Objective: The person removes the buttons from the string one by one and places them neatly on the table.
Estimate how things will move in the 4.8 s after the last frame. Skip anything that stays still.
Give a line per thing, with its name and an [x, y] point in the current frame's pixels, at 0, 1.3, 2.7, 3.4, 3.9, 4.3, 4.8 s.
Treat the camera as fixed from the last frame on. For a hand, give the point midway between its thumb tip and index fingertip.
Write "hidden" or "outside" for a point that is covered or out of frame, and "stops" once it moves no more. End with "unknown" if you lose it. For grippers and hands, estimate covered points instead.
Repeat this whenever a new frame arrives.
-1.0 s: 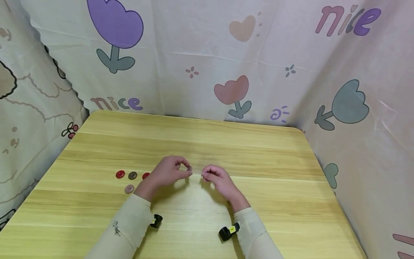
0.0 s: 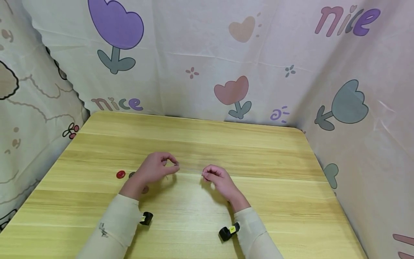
pale pink button: [177, 165] [157, 164] [132, 167] [118, 178] [118, 184] stops
thin string: [191, 170] [180, 169] [169, 170] [188, 186] stops
left hand: [173, 168] [152, 166] [126, 170] [112, 181] [113, 186] stops

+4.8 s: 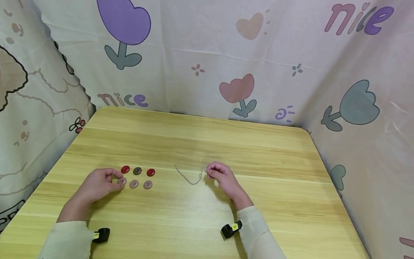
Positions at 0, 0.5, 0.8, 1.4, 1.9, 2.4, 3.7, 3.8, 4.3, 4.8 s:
left hand: [119, 183] [127, 175] [135, 168] [160, 162] [177, 163] [192, 169] stops

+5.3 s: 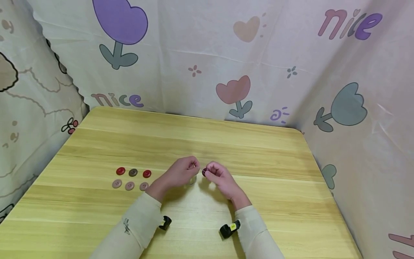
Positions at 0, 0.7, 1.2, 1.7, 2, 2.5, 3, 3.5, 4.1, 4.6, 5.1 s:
dark red button: [205, 172] [206, 172] [202, 171] [199, 172] [199, 173] [196, 172] [188, 169] [179, 167] [168, 163] [160, 162] [150, 159]
thin string: [193, 181] [195, 180] [195, 180] [193, 180] [192, 184] [190, 184] [193, 173] [189, 172] [184, 170] [180, 169] [177, 168]
left hand: [194, 171] [199, 174] [195, 170] [195, 171] [197, 176] [193, 177] [186, 174] [176, 172] [164, 168] [157, 166] [145, 162]

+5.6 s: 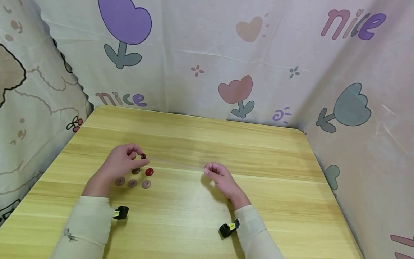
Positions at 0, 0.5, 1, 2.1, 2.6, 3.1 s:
dark red button: [144, 156] [136, 157] [130, 156] [140, 188] [140, 195] [142, 197]
thin string: [176, 165] [173, 165] [179, 173] stops
left hand: [139, 159] [131, 159] [125, 160] [136, 193] [137, 201] [137, 203]

